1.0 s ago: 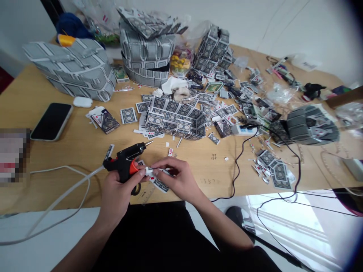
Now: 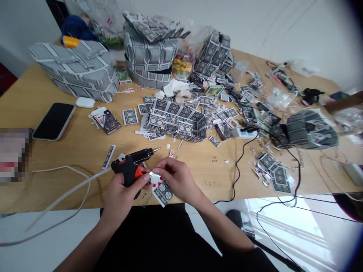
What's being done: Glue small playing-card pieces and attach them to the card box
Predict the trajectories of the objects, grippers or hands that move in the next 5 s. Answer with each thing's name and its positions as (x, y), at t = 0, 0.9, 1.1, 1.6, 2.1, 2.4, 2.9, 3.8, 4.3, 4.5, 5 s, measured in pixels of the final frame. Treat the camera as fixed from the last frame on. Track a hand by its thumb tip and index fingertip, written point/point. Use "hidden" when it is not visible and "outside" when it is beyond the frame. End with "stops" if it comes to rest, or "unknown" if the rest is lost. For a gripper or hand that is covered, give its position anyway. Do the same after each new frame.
black hot glue gun: (131, 163) (129, 164) (129, 164) (129, 164) (125, 161) (126, 162) (124, 161) (123, 176) (132, 175) stops
cut red-diamond playing-card piece: (159, 187) (156, 189) (157, 187) (157, 187) (154, 178) (158, 168) (160, 170) (176, 160) stops
left hand: (150, 173)/(146, 172) (150, 174)/(146, 181) (150, 174)/(146, 183) (149, 173)/(146, 180) (145, 169)/(142, 175) (146, 169)/(142, 175) (143, 169)/(138, 169) (131, 180)/(132, 183) (137, 181)/(136, 188) (137, 180)/(134, 190) (137, 181)/(132, 192)
right hand: (152, 170)/(155, 173) (152, 169)/(156, 178) (150, 171)/(156, 178) (153, 167)/(159, 179) (150, 181)/(158, 172) (156, 165)/(162, 163) (151, 171)/(160, 168) (164, 159)/(176, 159) (165, 161)/(174, 162) stops

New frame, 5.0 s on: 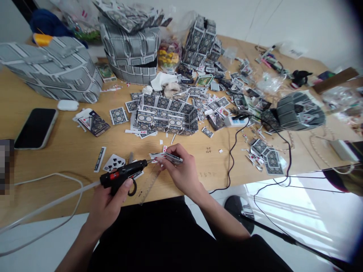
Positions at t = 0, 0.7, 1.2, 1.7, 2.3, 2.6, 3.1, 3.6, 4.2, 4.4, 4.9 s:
black hot glue gun: (122, 175) (124, 175) (87, 154) (96, 148) stops
cut red-diamond playing-card piece: (166, 157) (168, 157) (171, 154) (161, 163) (154, 169) stops
left hand: (130, 181)/(127, 192) (134, 182)/(129, 189) (85, 153)/(99, 169) (93, 148)/(90, 166) (142, 180)/(143, 179) (141, 178)/(141, 181) (140, 175)/(137, 185) (146, 177)/(144, 183) (148, 177)/(149, 183) (148, 176)/(149, 180) (141, 176)/(143, 186)
right hand: (155, 157)/(166, 158) (157, 157)/(167, 158) (161, 155)/(167, 155) (153, 161)/(159, 166) (149, 164)/(151, 172) (149, 166)/(148, 171) (147, 166)/(147, 171) (148, 165)/(150, 169) (145, 164)/(148, 169) (146, 164)/(149, 169) (146, 165)/(151, 173)

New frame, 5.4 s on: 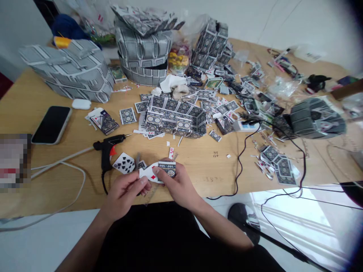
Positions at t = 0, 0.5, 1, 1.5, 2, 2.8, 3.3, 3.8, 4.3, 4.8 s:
left hand: (146, 178)/(149, 189) (147, 175)/(148, 187) (149, 176)/(146, 187) (150, 175)/(145, 188) (150, 177)/(148, 183) (154, 179)/(155, 179) (145, 175)/(145, 179) (148, 174)/(148, 179) (148, 172)/(148, 176) (148, 173)/(149, 176)
right hand: (153, 167)/(157, 175) (157, 165)/(161, 172) (158, 166)/(161, 173) (158, 168)/(160, 173) (157, 167)/(159, 173) (153, 169)/(157, 175) (152, 174)/(156, 179) (151, 176)/(156, 175) (153, 174)/(161, 180) (153, 177)/(159, 182)

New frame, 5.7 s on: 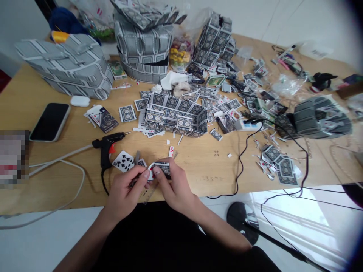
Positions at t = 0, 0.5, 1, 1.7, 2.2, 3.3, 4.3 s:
cut red-diamond playing-card piece: (158, 170) (152, 170) (149, 170) (150, 176) (158, 159) (160, 130) (167, 115)
left hand: (148, 173)/(150, 181) (147, 174)/(153, 175) (150, 175)/(153, 175) (149, 174)/(152, 175) (147, 163)/(143, 152) (164, 142)/(159, 125) (172, 120)/(170, 115)
right hand: (156, 169)/(155, 169) (150, 178)/(146, 154) (154, 169)/(149, 162) (154, 178)/(155, 178) (163, 161)/(163, 166) (169, 159)/(171, 158) (173, 165)/(172, 167)

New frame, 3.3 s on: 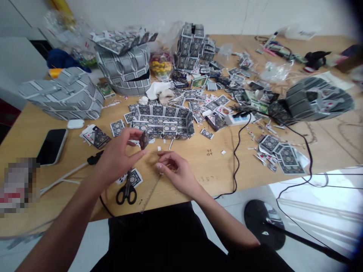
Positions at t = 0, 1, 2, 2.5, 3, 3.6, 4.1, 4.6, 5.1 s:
cut red-diamond playing-card piece: (143, 140) (150, 124) (168, 152) (164, 147) (149, 124) (151, 127) (157, 131) stops
left hand: (148, 151)/(143, 135) (155, 128)/(154, 123) (162, 154)/(166, 145) (158, 150)/(159, 142) (154, 127)/(153, 121) (155, 131)/(155, 125) (152, 132)/(158, 129) (152, 133)/(157, 130) (155, 132)/(153, 131)
right hand: (155, 165)/(159, 165) (162, 171)/(162, 173) (164, 162)/(165, 169) (159, 163)/(165, 171) (163, 162)/(165, 169) (166, 158)/(165, 161) (165, 132)/(161, 131) stops

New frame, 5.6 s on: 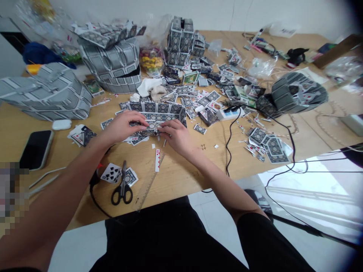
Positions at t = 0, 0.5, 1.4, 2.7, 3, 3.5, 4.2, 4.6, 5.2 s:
cut red-diamond playing-card piece: (150, 129) (149, 129) (149, 127) (147, 126) (148, 127) (148, 126) (161, 130) (162, 130) (159, 131)
left hand: (148, 127)/(148, 127) (147, 128)/(148, 125) (142, 130)/(142, 119) (143, 131)/(141, 119) (143, 130)/(143, 120) (144, 130)/(144, 120) (157, 131)/(160, 133) (156, 132)/(160, 134) (155, 142)/(159, 129)
right hand: (160, 133)/(156, 132) (161, 131)/(157, 135) (156, 131)/(157, 131) (152, 133)/(150, 119) (157, 132)/(156, 121) (157, 132)/(155, 122) (170, 132)/(166, 133) (172, 132)/(167, 136) (164, 138)/(156, 128)

